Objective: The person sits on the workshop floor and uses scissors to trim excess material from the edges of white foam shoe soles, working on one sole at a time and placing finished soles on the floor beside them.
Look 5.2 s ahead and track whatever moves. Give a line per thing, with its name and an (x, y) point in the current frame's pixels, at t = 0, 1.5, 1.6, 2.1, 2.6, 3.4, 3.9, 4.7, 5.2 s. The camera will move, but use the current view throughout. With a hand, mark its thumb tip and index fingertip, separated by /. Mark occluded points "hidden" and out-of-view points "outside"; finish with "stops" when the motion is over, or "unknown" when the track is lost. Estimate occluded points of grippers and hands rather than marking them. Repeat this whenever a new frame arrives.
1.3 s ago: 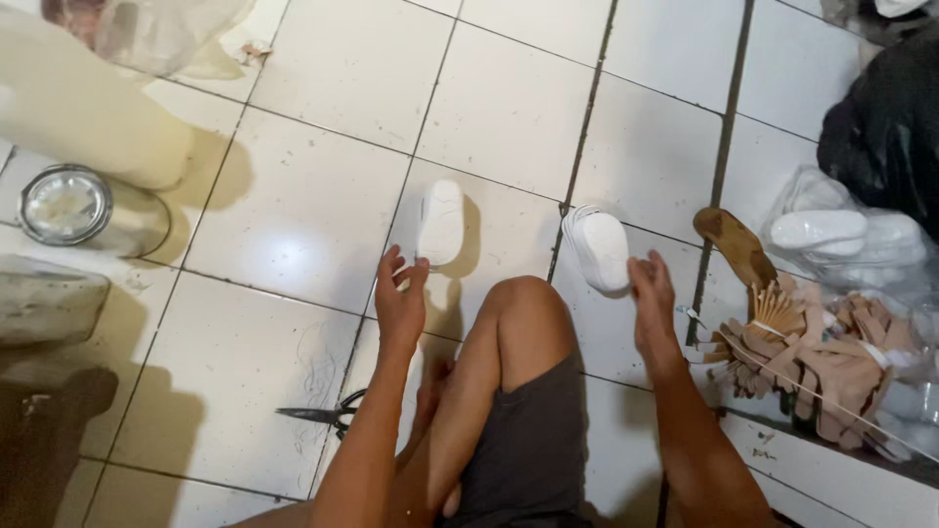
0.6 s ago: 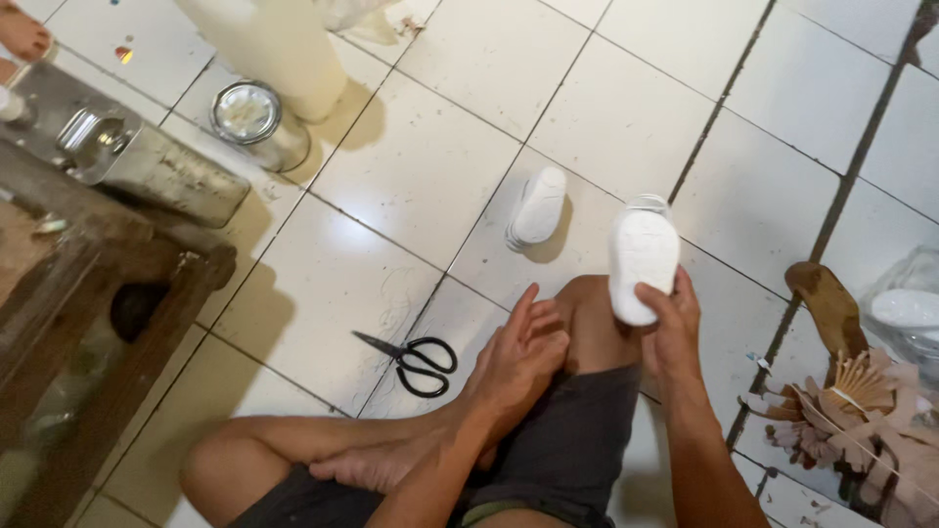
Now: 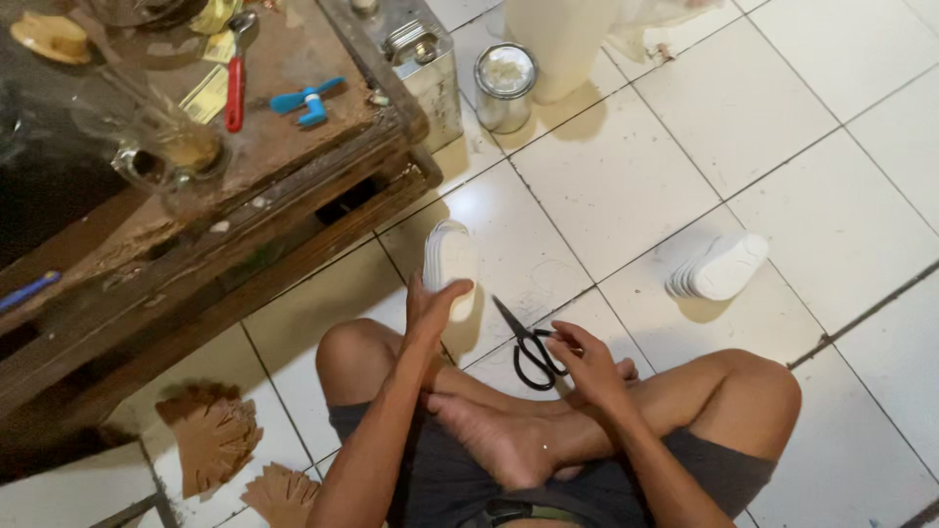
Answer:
black scissors: (525, 340) (468, 252) (477, 246) (585, 346) (566, 355) (599, 414) (584, 410) (586, 390) (600, 393)
stack of white soles: (448, 267) (443, 211) (438, 214) (443, 244) stops
white foam sole: hidden hidden hidden (471, 273) (498, 324) stops
white foam sole: hidden hidden hidden hidden (510, 354) (482, 355) (525, 384) (510, 440) (500, 456)
left hand: (472, 280)/(437, 260) (450, 225)/(425, 198) (451, 222)/(419, 200) (484, 318)/(474, 283) (489, 331)/(492, 315) (422, 344)/(436, 289) (488, 382)/(488, 316) (488, 386)/(532, 391) (498, 373)/(541, 420)
right hand: (538, 335)/(545, 310) (434, 221)/(433, 222) (443, 223)/(442, 229) (562, 339)/(558, 348) (544, 373)/(541, 371) (588, 459)/(605, 419) (583, 449)/(599, 419) (596, 419)/(621, 418) (611, 421)/(632, 404)

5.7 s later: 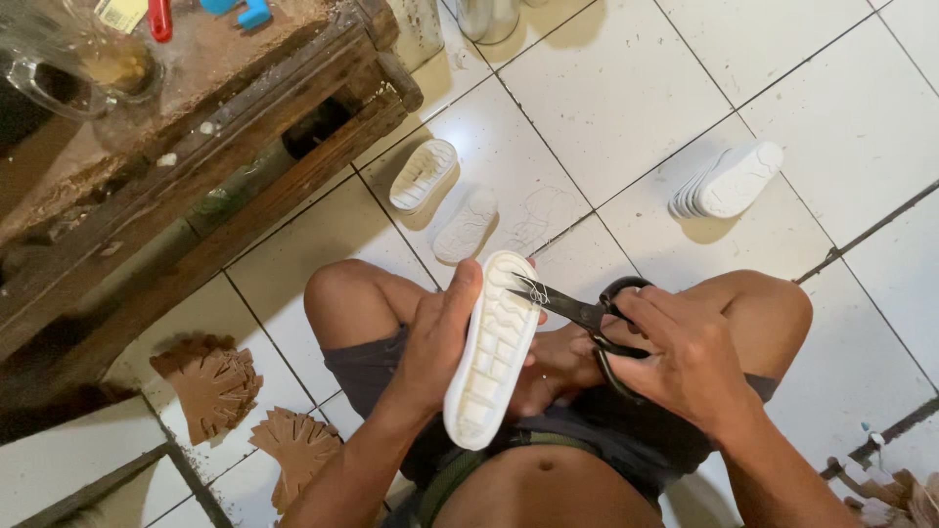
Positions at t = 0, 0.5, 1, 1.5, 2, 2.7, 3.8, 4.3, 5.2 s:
black scissors: (590, 317) (622, 308) (600, 288) (595, 339) (595, 342) (614, 291) (559, 333) (568, 326) (588, 323)
white foam sole: (491, 349) (495, 360) (534, 345) (419, 325) (468, 314) (523, 332) (498, 340) (482, 406) (431, 329)
left hand: (460, 266)/(533, 290) (505, 288)/(555, 312) (578, 391)/(563, 291) (493, 379)/(453, 261) (499, 381)/(488, 282) (503, 372)/(513, 258) (475, 339)/(455, 263) (441, 325)/(493, 306) (509, 336)/(469, 256)
right hand: (605, 336)/(618, 309) (594, 345)/(595, 329) (588, 315)/(575, 307) (585, 388)/(624, 350) (594, 376)/(636, 362) (587, 343)/(578, 334) (571, 358)/(591, 344) (585, 338)/(600, 325) (573, 362)/(574, 341)

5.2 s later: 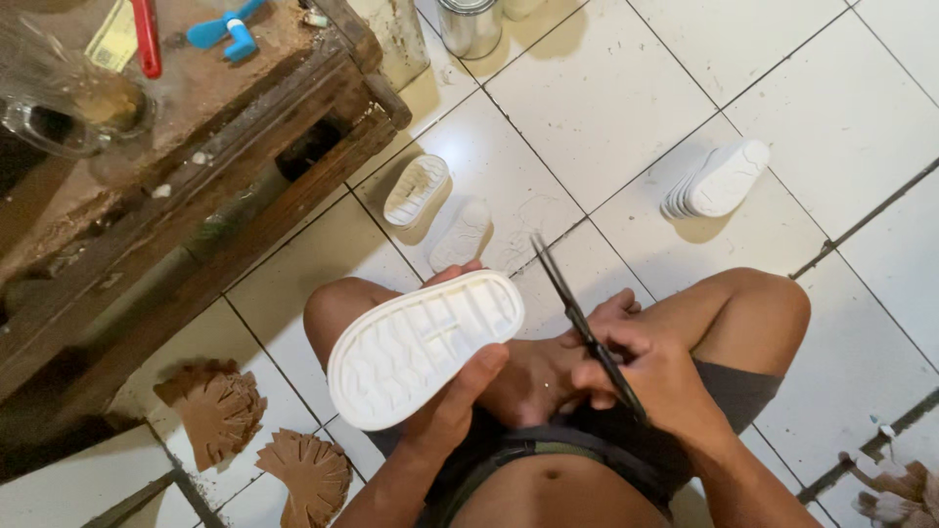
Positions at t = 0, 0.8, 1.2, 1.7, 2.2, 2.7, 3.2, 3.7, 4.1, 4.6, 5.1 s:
black scissors: (584, 330) (585, 356) (574, 357) (584, 321) (604, 268) (572, 319) (572, 334) (554, 320) (557, 318) (576, 339) (576, 336)
white foam sole: (424, 348) (433, 389) (469, 346) (513, 321) (558, 158) stops
white foam sole: hidden hidden hidden hidden (416, 178) (429, 244) (448, 274) (503, 318) (501, 370) (501, 411) (484, 424)
left hand: (505, 348)/(461, 271) (519, 381)/(484, 328) (524, 411)/(494, 320) (536, 325)/(548, 304) (422, 203)/(399, 177) (382, 237)/(365, 185) (396, 274)/(379, 209) (472, 314)/(453, 251) (453, 326)/(473, 277) (443, 336)/(492, 305) (445, 327)/(507, 349)
right hand: (572, 370)/(571, 348) (575, 402)/(619, 372) (580, 391)/(610, 369) (559, 359)/(558, 355) (580, 275)/(575, 284) (563, 354)/(575, 319) (560, 379)/(582, 341) (569, 339)/(587, 329) (570, 329)/(595, 332) (596, 361)/(612, 344) (596, 356)/(609, 328)

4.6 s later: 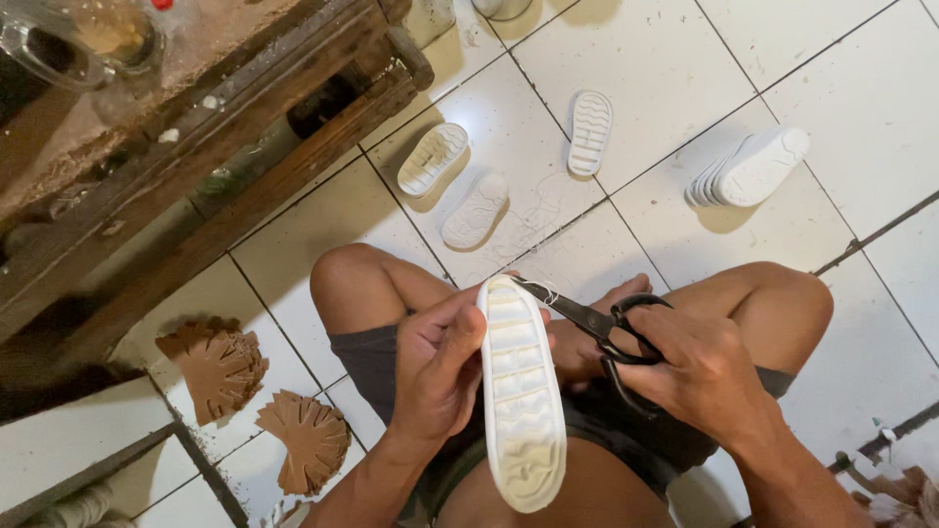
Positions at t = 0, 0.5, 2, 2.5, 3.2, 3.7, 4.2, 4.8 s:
black scissors: (599, 324) (599, 321) (617, 336) (603, 280) (615, 354) (597, 346) (590, 347) (622, 291)
white foam sole: (521, 393) (503, 405) (445, 382) (488, 344) (436, 348) (445, 304) (497, 319) (546, 335)
left hand: (467, 312)/(517, 282) (469, 303)/(530, 330) (485, 291)/(533, 345) (553, 377)/(526, 285) (526, 374)/(509, 307) (508, 359)/(496, 307) (535, 396)/(539, 338) (502, 376)/(517, 257)
right hand: (618, 348)/(638, 332) (618, 343)/(636, 315) (595, 377)/(615, 331) (587, 314)/(578, 336) (598, 398)/(647, 374) (585, 388)/(635, 365) (582, 381)/(630, 366) (598, 349)/(589, 338)

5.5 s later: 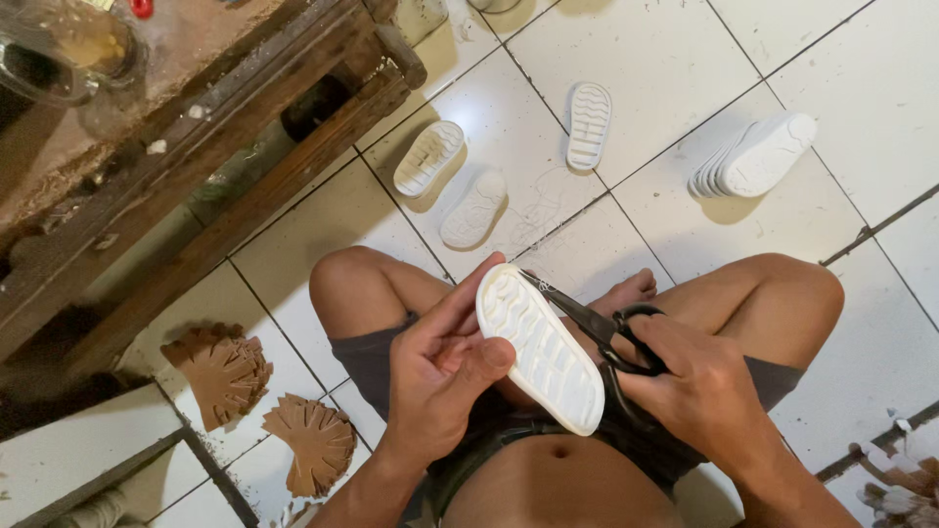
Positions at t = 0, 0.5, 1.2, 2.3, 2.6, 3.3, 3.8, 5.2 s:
black scissors: (599, 329) (602, 333) (603, 344) (610, 285) (613, 343) (600, 343) (613, 330) (581, 290)
white foam sole: (540, 349) (519, 403) (467, 420) (504, 372) (407, 341) (458, 334) (466, 310) (595, 122)
left hand: (503, 346)/(494, 262) (476, 344)/(517, 294) (481, 308)/(525, 369) (554, 421)/(532, 301) (486, 368)/(427, 258) (524, 390)/(499, 305) (463, 296)/(502, 288) (490, 295)/(490, 244)
right hand: (609, 363)/(635, 340) (617, 358)/(643, 339) (606, 381)/(641, 351) (585, 335)/(596, 350) (597, 406)/(628, 352) (593, 379)/(640, 357) (589, 357)/(592, 335) (562, 323)/(554, 328)

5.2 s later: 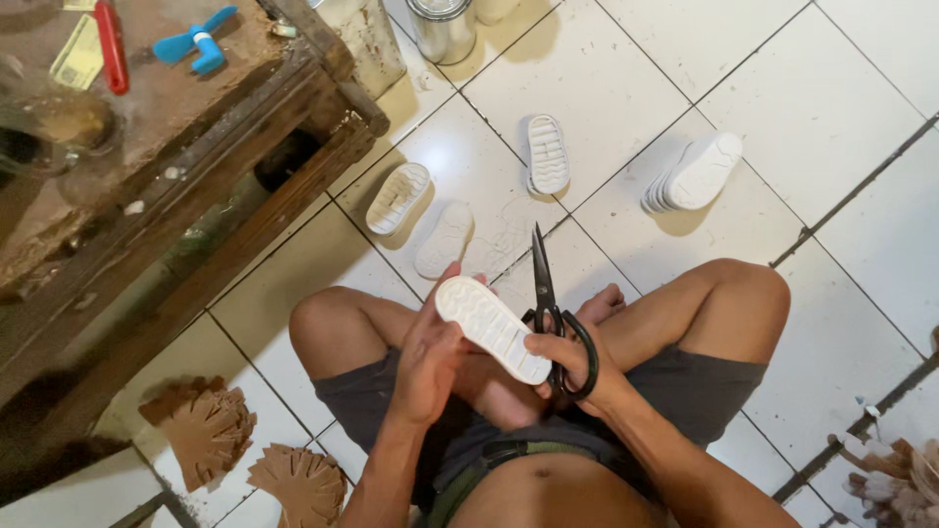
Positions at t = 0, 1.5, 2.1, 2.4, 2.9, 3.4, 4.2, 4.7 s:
black scissors: (547, 308) (554, 357) (548, 332) (554, 331) (572, 333) (557, 309) (563, 345) (531, 356)
white foam sole: (493, 329) (473, 329) (477, 381) (465, 399) (416, 390) (460, 348) (448, 330) (459, 358)
left hand: (460, 320)/(457, 272) (427, 330)/(431, 270) (439, 337)/(484, 317) (442, 330)/(494, 359) (448, 300)/(502, 364) (521, 390)/(486, 300) (489, 389)/(478, 305) (473, 455)/(491, 371)
right hand: (532, 342)/(526, 347) (547, 390)/(574, 364) (558, 353)/(579, 341) (566, 359)/(598, 346) (566, 365)/(583, 329) (542, 342)/(559, 358) (559, 375)/(607, 362) (534, 377)/(541, 355)

